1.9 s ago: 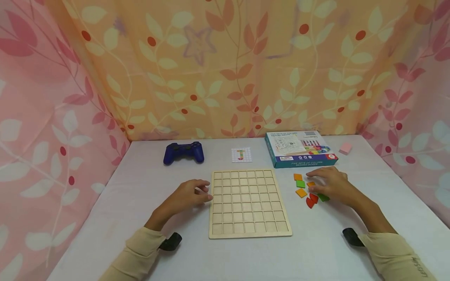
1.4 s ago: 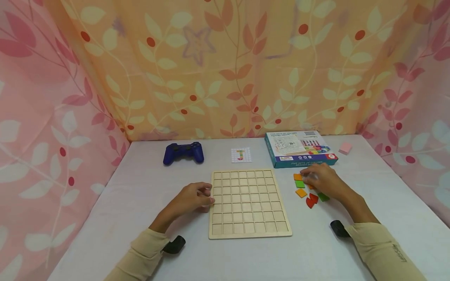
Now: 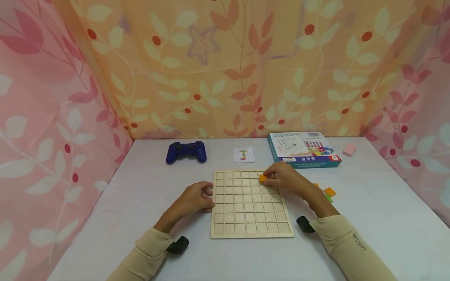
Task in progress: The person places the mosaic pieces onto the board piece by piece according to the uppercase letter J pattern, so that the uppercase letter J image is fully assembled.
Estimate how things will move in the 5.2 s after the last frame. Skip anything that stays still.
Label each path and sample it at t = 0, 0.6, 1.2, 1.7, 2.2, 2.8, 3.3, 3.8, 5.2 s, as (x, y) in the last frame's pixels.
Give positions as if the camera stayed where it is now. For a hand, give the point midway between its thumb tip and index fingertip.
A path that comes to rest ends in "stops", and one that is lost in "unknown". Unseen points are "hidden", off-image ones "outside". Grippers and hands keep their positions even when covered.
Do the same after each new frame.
orange square tile: (263, 179) (240, 181) stops
orange square tile: (314, 187) (314, 187) (314, 187) (314, 187) (314, 187) (314, 187) (317, 187) (311, 186) (256, 181)
right hand: (263, 180) (239, 184) (237, 185) (252, 183) (286, 186) (313, 190) (313, 190) (307, 189) (254, 183)

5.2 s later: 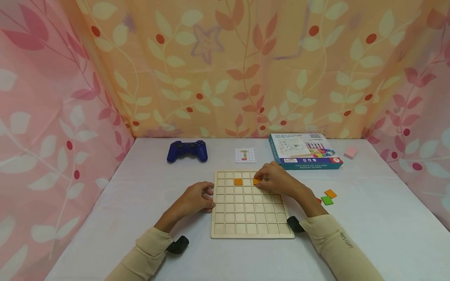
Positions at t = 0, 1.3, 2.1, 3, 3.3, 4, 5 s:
green square tile: hidden hidden (301, 186) (301, 187) (291, 186) (262, 183) (247, 182)
right hand: (255, 183) (274, 185) (300, 189) (299, 191) (291, 188) (261, 185) (245, 184)

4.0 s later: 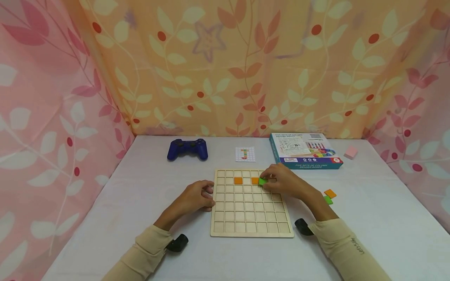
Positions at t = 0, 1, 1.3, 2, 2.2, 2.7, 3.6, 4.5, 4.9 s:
green square tile: (262, 182) (247, 181) stops
orange square tile: (308, 198) (308, 198) (308, 198) hidden hidden hidden (307, 198) (286, 192) (270, 189)
right hand: (261, 184) (245, 183) (245, 183) (250, 184) (260, 186) (289, 192) (305, 202) (284, 195) (267, 192)

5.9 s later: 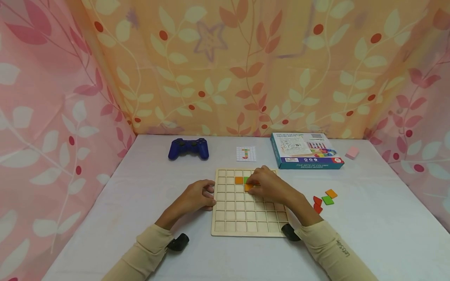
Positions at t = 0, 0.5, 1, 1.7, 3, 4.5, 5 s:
green square tile: (328, 201) (328, 201) hidden hidden (329, 201) (265, 192) (252, 194)
right hand: (246, 191) (248, 191) (273, 189) (311, 196) (328, 204) (262, 196) (250, 198)

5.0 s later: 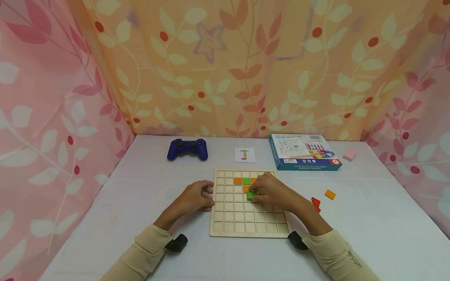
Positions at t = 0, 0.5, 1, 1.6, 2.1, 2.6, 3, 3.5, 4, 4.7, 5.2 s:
orange square tile: (330, 194) (330, 194) (330, 194) (330, 194) (330, 194) (330, 194) (330, 193) (321, 188) (299, 186) (267, 197) (254, 202)
right hand: (249, 199) (246, 200) (251, 196) (285, 183) (312, 188) (326, 194) (328, 194) (319, 191) (296, 190) (264, 199) (251, 206)

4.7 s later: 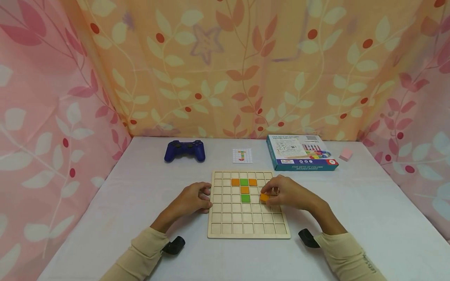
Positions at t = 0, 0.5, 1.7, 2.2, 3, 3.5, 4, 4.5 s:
orange square tile: (264, 197) (252, 203) (247, 207) stops
right hand: (262, 200) (249, 207) (245, 208) (261, 201) (301, 203) (310, 201) stops

